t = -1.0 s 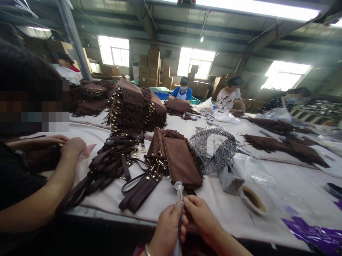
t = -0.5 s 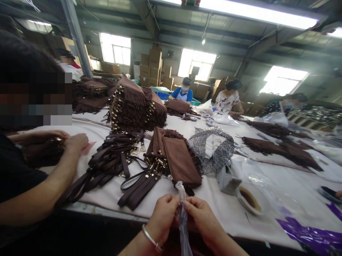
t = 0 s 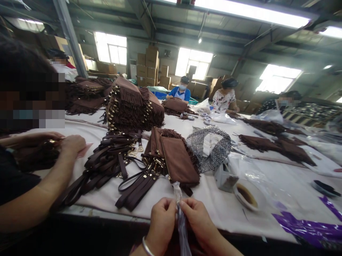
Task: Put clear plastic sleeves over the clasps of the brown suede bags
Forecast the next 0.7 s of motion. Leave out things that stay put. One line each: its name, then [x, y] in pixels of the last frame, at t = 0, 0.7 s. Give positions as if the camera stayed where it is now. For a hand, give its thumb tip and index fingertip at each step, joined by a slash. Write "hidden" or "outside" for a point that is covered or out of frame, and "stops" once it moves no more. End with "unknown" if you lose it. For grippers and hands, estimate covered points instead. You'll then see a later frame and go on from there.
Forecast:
left hand: [177, 200]/[178, 208] [181, 218]/[187, 215]
right hand: [179, 201]/[179, 209] [186, 204]/[188, 214]

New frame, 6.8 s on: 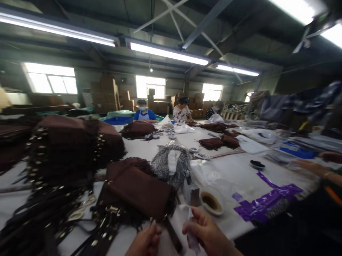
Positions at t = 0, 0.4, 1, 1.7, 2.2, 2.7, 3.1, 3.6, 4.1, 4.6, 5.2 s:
clear plastic sleeve: [187, 226] outside outside outside outside outside outside outside outside [138, 247] [135, 246]
brown suede fringed bag with wrist strap: [142, 192] [138, 200] [138, 202] [139, 201] [137, 202] [138, 202] [138, 203] [138, 202] [138, 201] stops
left hand: [156, 221]/[160, 233] [155, 239]/[153, 244] [144, 242]/[148, 253] [152, 249]/outside [150, 247]/outside [148, 246]/outside [150, 247]/outside outside [140, 234]/[138, 245] [145, 234]/[140, 247] [138, 244]/[139, 252]
right hand: [187, 223]/[182, 212] [156, 243]/[157, 240] [164, 251]/outside outside outside outside outside [146, 245]/outside outside [145, 254]/[144, 235] [143, 244]/[138, 250]

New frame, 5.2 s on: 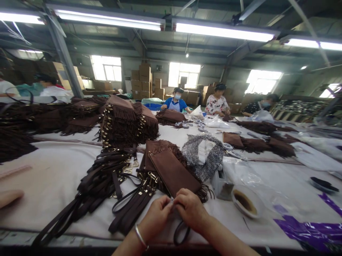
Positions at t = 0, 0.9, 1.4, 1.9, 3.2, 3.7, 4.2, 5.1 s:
clear plastic sleeve: [172, 203] [172, 206] [169, 206] [167, 208] hidden hidden hidden [167, 212]
piece of clear tape: hidden hidden hidden hidden hidden [230, 175] [228, 184] [167, 210]
left hand: [175, 202]/[175, 208] [171, 198]/[170, 207] [171, 206]/[172, 210] [168, 211]/[169, 216] unknown
right hand: [178, 205]/[174, 207] [181, 201]/[180, 206] [173, 205]/[171, 208] [169, 207]/[171, 209] [232, 170]/[232, 176] [232, 179]/[231, 182] [235, 192]/[233, 196] [172, 212]/[172, 217]

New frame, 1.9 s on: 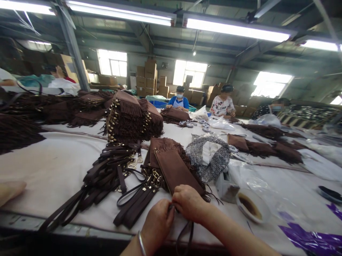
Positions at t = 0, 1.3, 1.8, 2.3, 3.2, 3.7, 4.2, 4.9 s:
clear plastic sleeve: [172, 206] hidden hidden hidden [171, 209] [173, 211] [176, 212] [176, 220]
brown suede fringed bag with wrist strap: [178, 170] hidden hidden hidden [178, 174] [178, 175] [178, 177] [179, 181]
piece of clear tape: hidden hidden [237, 177] [235, 186] [172, 208] hidden hidden hidden
right hand: [174, 205]/[176, 206] [239, 173]/[238, 178] [240, 181]/[238, 185] [241, 195]/[239, 199] [176, 209]/[176, 214] [177, 213]/[176, 218] [181, 216]/[179, 209] [182, 230]/[178, 213]

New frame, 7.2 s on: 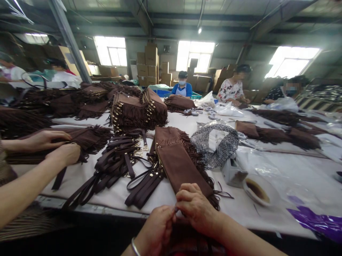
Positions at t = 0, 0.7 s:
brown suede fringed bag with wrist strap: [182, 167] [188, 175]
left hand: [176, 205]/[173, 219] [190, 203]/[185, 217]
right hand: [177, 215]/[180, 214] [212, 204]/[205, 204]

